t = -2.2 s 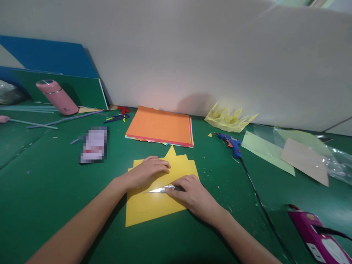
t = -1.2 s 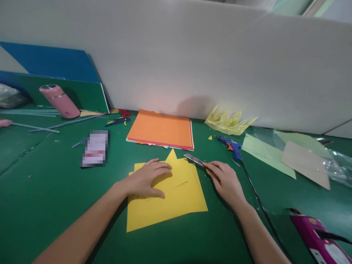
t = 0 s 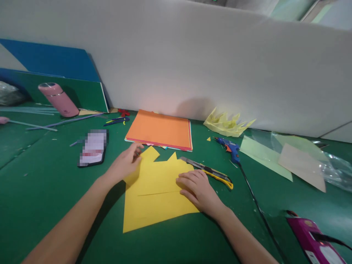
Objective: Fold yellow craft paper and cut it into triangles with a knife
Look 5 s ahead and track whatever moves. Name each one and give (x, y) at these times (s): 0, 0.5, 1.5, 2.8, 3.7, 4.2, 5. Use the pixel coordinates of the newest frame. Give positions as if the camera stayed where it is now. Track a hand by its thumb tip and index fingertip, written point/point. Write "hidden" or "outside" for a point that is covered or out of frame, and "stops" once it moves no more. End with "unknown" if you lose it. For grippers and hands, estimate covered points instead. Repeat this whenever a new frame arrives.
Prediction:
yellow paper strip: (140, 161) (119, 154) (123, 156) stops
yellow paper triangle: (173, 158) (173, 158) (162, 147) (157, 145) stops
yellow paper sheet: (161, 194) (161, 194) (161, 194) (165, 182) (165, 169) (164, 174) (163, 176)
left hand: (140, 157)/(143, 150) (138, 152)/(141, 152) (148, 158)/(158, 152) (162, 170)/(161, 172) (169, 192)/(171, 187) (160, 185)/(157, 180) (156, 170)/(161, 173)
right hand: (181, 189)/(176, 184) (181, 192)/(177, 191) (177, 204)/(170, 188) (191, 178)/(195, 158) (190, 178)/(185, 169) (178, 184)/(170, 177) (176, 194)/(165, 191)

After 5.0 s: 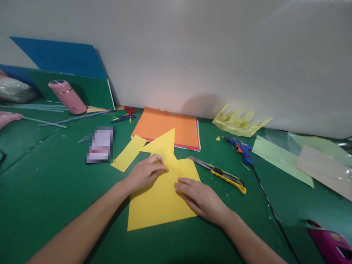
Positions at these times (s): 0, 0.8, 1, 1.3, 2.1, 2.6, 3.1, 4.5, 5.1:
yellow paper sheet: (169, 176) (169, 177) (170, 177) (170, 177) (169, 177) (169, 177) (169, 177) (187, 150) (179, 155)
left hand: (163, 169)/(167, 172) (162, 175)/(167, 173) (161, 176)/(167, 174) (161, 176)/(167, 174) (162, 180)/(170, 175) (162, 180)/(170, 174) (162, 180)/(170, 174) (164, 163)/(153, 152) (170, 164)/(166, 168)
right hand: (183, 195)/(172, 191) (183, 197)/(172, 196) (183, 198)/(173, 197) (183, 198)/(173, 196) (182, 199)/(171, 196) (184, 199)/(171, 196) (185, 198)/(172, 186) (188, 158)/(187, 156) (171, 170)/(170, 166)

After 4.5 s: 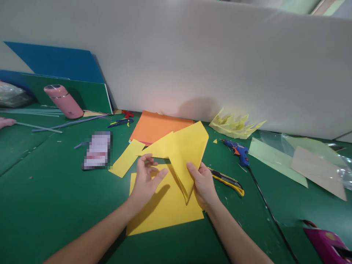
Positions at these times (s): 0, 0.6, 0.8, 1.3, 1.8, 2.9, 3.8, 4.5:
yellow paper sheet: (186, 154) (179, 159) (179, 160) (177, 161) (162, 154) (166, 165) (165, 164) (168, 175)
left hand: (163, 167)/(153, 156) (170, 169)/(166, 173) (169, 169)/(165, 173) (167, 166)/(161, 173) (156, 156)/(149, 164) (157, 161)/(164, 160) (156, 159)/(160, 155) (157, 170)/(160, 171)
right hand: (188, 162)/(186, 160) (171, 175)/(169, 170) (170, 175)/(169, 170) (170, 175)/(167, 170) (162, 186)/(167, 188) (162, 196)/(164, 196) (159, 201)/(168, 196) (165, 194)/(162, 199)

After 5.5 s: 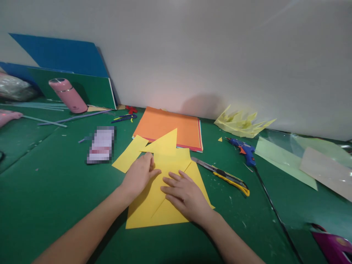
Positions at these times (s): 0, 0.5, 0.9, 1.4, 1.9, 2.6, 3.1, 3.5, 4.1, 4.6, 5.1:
left hand: (157, 170)/(151, 167) (158, 170)/(152, 167) (158, 171)/(152, 167) (157, 170)/(154, 164) (157, 169)/(154, 166) (158, 193)/(166, 184) (160, 205)/(167, 183) (159, 204)/(167, 182) (159, 205)/(168, 184) (161, 203)/(165, 184) (156, 212)/(167, 188)
right hand: (166, 194)/(159, 192) (165, 194)/(159, 192) (166, 195)/(159, 192) (167, 194)/(159, 192) (167, 194)/(159, 192) (169, 193)/(159, 193) (160, 195)/(163, 196) (188, 165)/(190, 169) (192, 160)/(194, 164) (158, 198)/(165, 199) (188, 165)/(190, 163)

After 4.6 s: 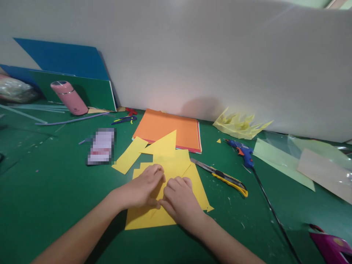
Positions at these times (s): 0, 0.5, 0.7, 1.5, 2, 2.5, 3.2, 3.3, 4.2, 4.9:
yellow paper sheet: (170, 172) (172, 176) (173, 175) (168, 171) (178, 148) (168, 182) (172, 185) (173, 186) (174, 175) (174, 175)
left hand: (160, 204)/(165, 185) (155, 213)/(166, 189) (156, 219)/(168, 189) (166, 181)/(163, 161) (158, 165)/(158, 163) (149, 162)/(154, 171) (164, 175)/(168, 179) (164, 175)/(168, 179) (165, 174)/(170, 167) (166, 175)/(174, 177)
right hand: (158, 200)/(165, 200) (187, 167)/(190, 165) (186, 167)/(189, 160) (186, 162)/(199, 152) (196, 158)/(200, 151) (192, 181)/(184, 186) (202, 198)/(190, 197) (197, 194)/(189, 195) (187, 174)/(185, 164) (189, 176)/(186, 162)

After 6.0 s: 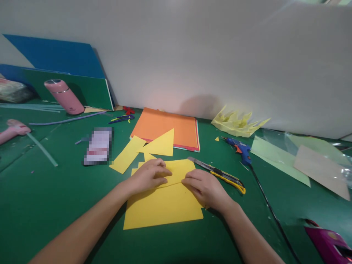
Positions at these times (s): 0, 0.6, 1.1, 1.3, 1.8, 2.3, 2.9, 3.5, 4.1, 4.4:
left hand: (166, 179)/(171, 175) (165, 180)/(171, 175) (165, 176)/(171, 175) (164, 175)/(170, 176) (159, 172)/(170, 176) (160, 173)/(170, 177) (162, 172)/(170, 176) (164, 173)/(170, 176) (163, 174)/(170, 175) (167, 180)/(172, 174)
right hand: (186, 182)/(181, 185) (183, 185)/(178, 187) (169, 191)/(164, 193) (163, 194)/(158, 195) (160, 194)/(152, 188) (159, 194)/(151, 189) (158, 199)/(151, 194) (158, 199)/(151, 194) (186, 190)/(178, 183) (191, 184)/(183, 173)

